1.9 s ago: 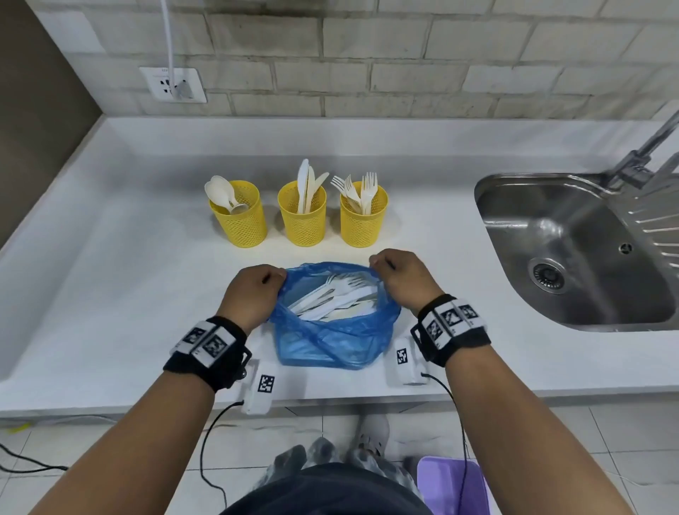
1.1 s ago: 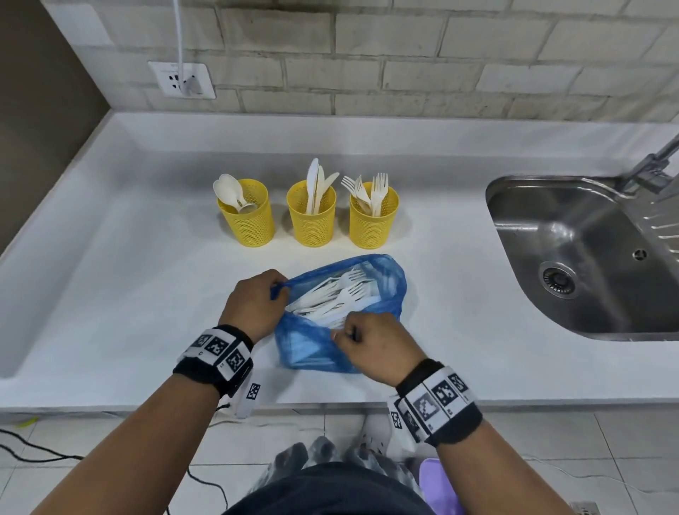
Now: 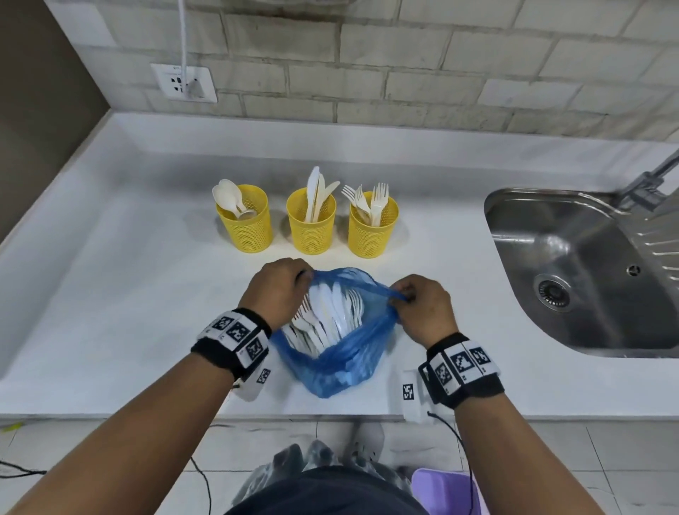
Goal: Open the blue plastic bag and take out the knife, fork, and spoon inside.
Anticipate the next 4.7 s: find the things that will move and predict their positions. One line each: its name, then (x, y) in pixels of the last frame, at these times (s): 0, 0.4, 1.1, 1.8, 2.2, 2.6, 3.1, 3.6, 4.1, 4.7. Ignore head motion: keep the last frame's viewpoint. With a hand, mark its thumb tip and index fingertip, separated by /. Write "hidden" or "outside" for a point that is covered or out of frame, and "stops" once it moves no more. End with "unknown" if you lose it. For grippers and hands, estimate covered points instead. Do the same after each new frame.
blue plastic bag: (335, 333) (342, 323) (343, 328) (344, 325) (343, 318) (344, 324) (343, 327) (337, 329) (325, 337) (307, 350)
bunch of mixed white plastic cutlery: (325, 316) (328, 318) (334, 319) (331, 311) (331, 307) (337, 313) (338, 312) (336, 309) (329, 314) (323, 321)
left hand: (305, 272)/(309, 280) (299, 256)/(298, 279) (323, 264)/(318, 277) (321, 269)/(312, 272) (298, 248)/(306, 269) (306, 265)/(288, 267) (289, 337)/(280, 326) (281, 323)/(281, 317) (324, 352)/(314, 351) (308, 373)/(314, 341)
right hand: (396, 303)/(390, 297) (389, 285)/(381, 281) (382, 319)/(380, 300) (372, 314)/(400, 313) (396, 342)/(394, 320) (403, 319)/(410, 315) (389, 342)/(404, 319) (384, 371)/(384, 348) (383, 353)/(378, 356) (365, 356)/(355, 330)

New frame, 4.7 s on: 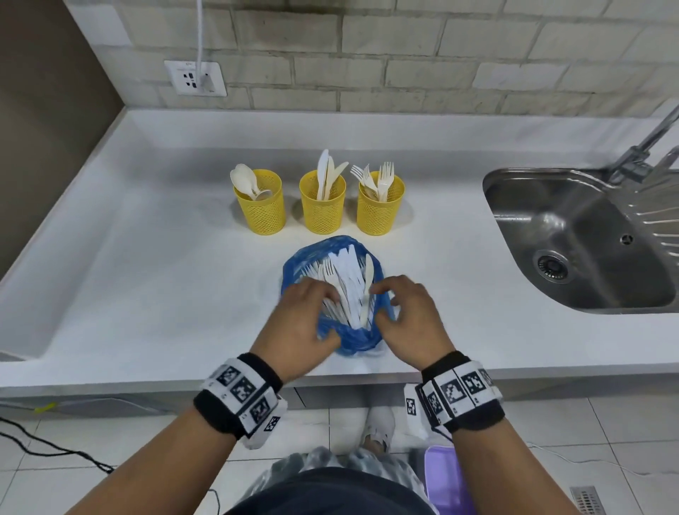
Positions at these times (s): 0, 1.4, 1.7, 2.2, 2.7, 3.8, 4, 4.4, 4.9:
blue plastic bag: (336, 296) (348, 274) stops
bunch of mixed white plastic cutlery: (343, 285) (332, 286) (330, 288) (309, 278) (309, 287) (318, 275) (323, 271) (331, 266) (329, 260)
left hand: (332, 331)/(336, 302) (320, 309)/(311, 315) (317, 301)/(310, 310) (324, 286)/(305, 284) (309, 294)/(292, 287) (311, 282)/(299, 273) (320, 273)/(312, 260) (346, 278)/(326, 255) (346, 263)/(340, 248)
right hand: (383, 316)/(372, 293) (342, 304)/(358, 297) (350, 300)/(362, 293) (329, 302)/(321, 297) (338, 268)/(338, 253) (321, 249)/(332, 241) (328, 245)/(340, 231) (333, 247)/(332, 232) (343, 253)/(334, 230)

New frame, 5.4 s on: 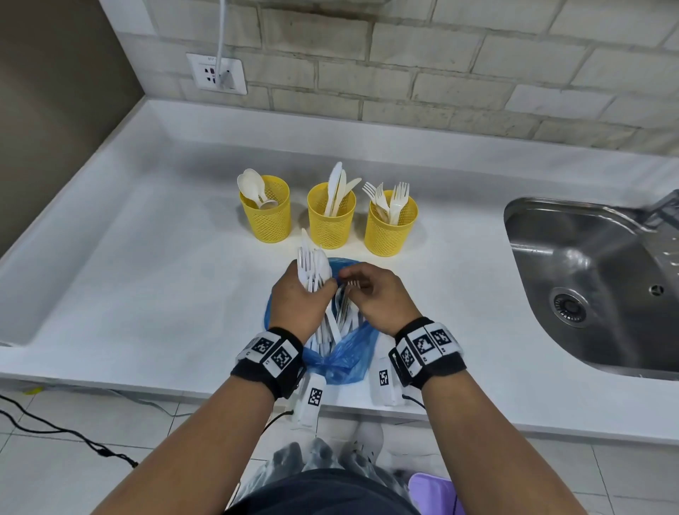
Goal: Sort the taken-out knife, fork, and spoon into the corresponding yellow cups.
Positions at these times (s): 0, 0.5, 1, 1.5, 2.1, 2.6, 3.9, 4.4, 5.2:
bunch of mixed white plastic cutlery: (315, 280) (307, 241) (325, 237) (337, 253) (343, 255) (343, 259) (320, 222) (305, 234) (256, 254)
left hand: (332, 278)/(321, 271) (331, 234)/(318, 222) (354, 250)/(339, 219) (326, 192)/(343, 177) (342, 183)/(353, 189) (364, 187)/(382, 189) (361, 243)/(349, 223) (336, 240)/(341, 233) (291, 272)/(296, 264)
right hand: (348, 288)/(338, 274) (306, 310)/(321, 249) (307, 285)/(307, 279) (312, 278)/(316, 270) (321, 285)/(328, 285) (318, 282)/(325, 278) (321, 247)/(323, 229) (295, 294)/(297, 289) (311, 307)/(300, 289)

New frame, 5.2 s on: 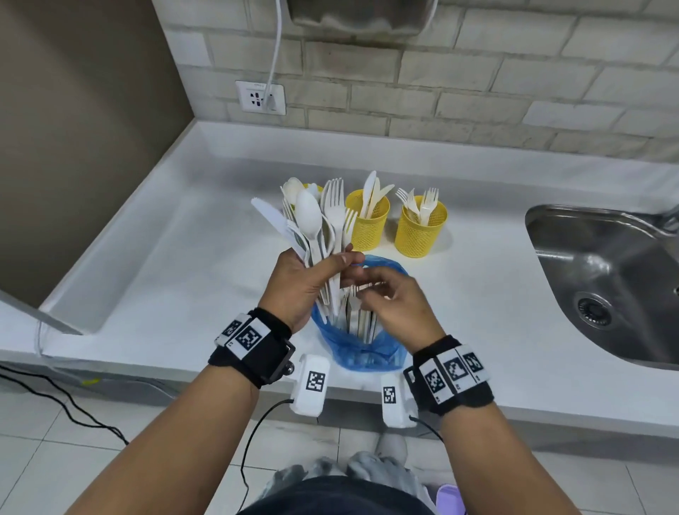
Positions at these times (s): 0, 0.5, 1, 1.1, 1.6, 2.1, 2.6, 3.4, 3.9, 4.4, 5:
bunch of mixed white plastic cutlery: (317, 242) (353, 241) (404, 232) (407, 233) (401, 229) (356, 211) (282, 210) (337, 224) (352, 219) (349, 222) (342, 216)
white plastic forks: hidden hidden hidden hidden hidden (414, 203) (392, 215) (394, 192) (407, 182) (400, 189) (397, 178)
left hand: (348, 258)/(351, 252) (380, 260)/(383, 237) (417, 246)/(409, 228) (417, 243)/(411, 221) (415, 238)/(417, 213) (386, 222)/(384, 207) (314, 221)/(314, 210) (363, 238)/(363, 233) (375, 233)/(370, 224) (372, 235)/(369, 224) (366, 225)/(358, 206)
right hand: (361, 293)/(351, 277) (386, 249)/(385, 238) (430, 236)/(432, 231) (434, 237)/(437, 231) (430, 234)/(427, 221) (415, 205)/(414, 200) (399, 212)/(391, 211) (373, 198)/(370, 195) (388, 199)/(383, 193) (398, 191)/(373, 189) (387, 189)/(372, 183)

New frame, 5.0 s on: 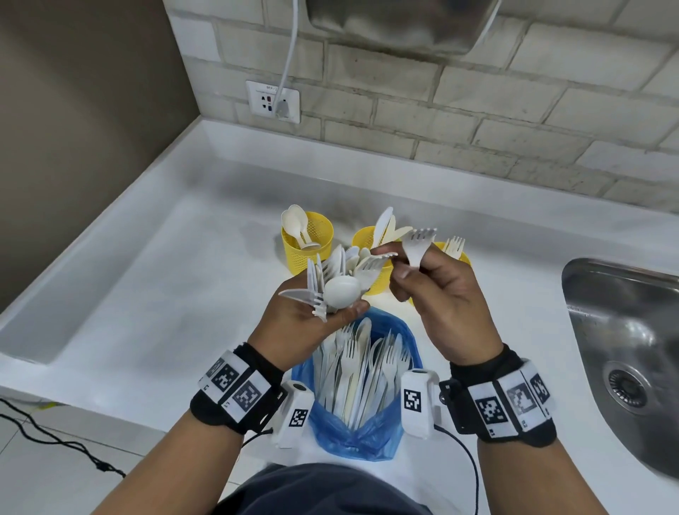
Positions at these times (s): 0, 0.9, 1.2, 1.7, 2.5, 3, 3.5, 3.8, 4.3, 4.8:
bunch of mixed white plastic cutlery: (337, 287) (337, 280) (329, 275) (333, 276) (332, 273) (341, 283) (333, 282) (333, 279) (334, 277) (334, 272)
white plastic forks: (415, 255) (426, 251) (472, 248) (430, 257) stops
white plastic knives: hidden hidden hidden hidden (377, 238) (435, 228) (437, 265) (406, 247) (414, 243) (417, 235)
left hand: (367, 303)/(359, 276) (368, 300)/(366, 283) (355, 299)/(358, 292) (367, 303)/(366, 291) (363, 293)/(370, 280) (360, 304)/(370, 294) (363, 298)/(374, 286) (365, 299)/(370, 285) (366, 299)/(374, 287) (364, 295)/(368, 287)
right hand: (399, 264)/(381, 254) (412, 242)/(391, 251) (463, 231)/(442, 242) (440, 235)/(444, 220) (382, 243)/(378, 252) (480, 205)/(467, 209) (450, 209)/(436, 225) (379, 241)/(374, 237) (385, 232)/(384, 242) (398, 224)/(381, 238)

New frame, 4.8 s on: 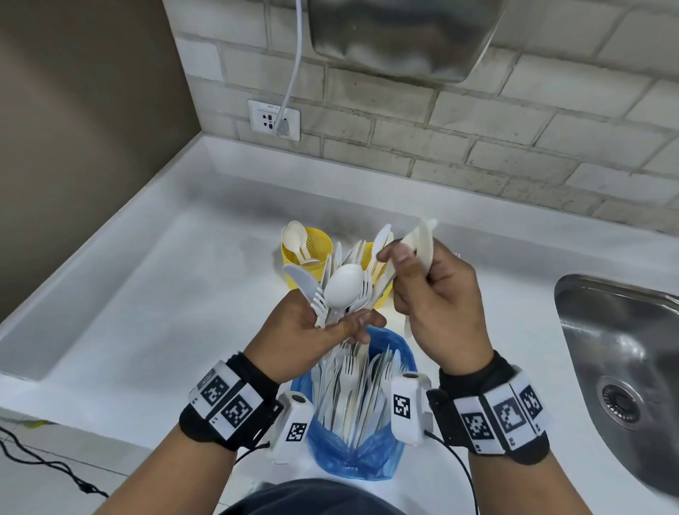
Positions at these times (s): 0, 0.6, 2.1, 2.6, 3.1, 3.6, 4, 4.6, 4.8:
bunch of mixed white plastic cutlery: (336, 290) (345, 278) (356, 287) (342, 285) (346, 288) (346, 284) (346, 279) (343, 274) (343, 274)
white plastic knives: (418, 255) (582, 199) (568, 215) (384, 266) (390, 251) (407, 250) (421, 252) (479, 247) (539, 235)
left hand: (365, 313)/(370, 305) (350, 292)/(349, 278) (339, 312)/(344, 282) (324, 306)/(328, 277) (322, 313)/(329, 282) (318, 310)/(324, 276) (320, 307)/(324, 275) (327, 301)/(323, 272) (327, 303)/(323, 271)
right hand: (400, 244)/(383, 257) (580, 188)/(521, 199) (572, 194)/(561, 192) (362, 274)/(369, 274) (358, 273)/(368, 281) (376, 268)/(387, 279) (381, 264)/(392, 279) (466, 238)/(458, 240) (533, 218)/(524, 220)

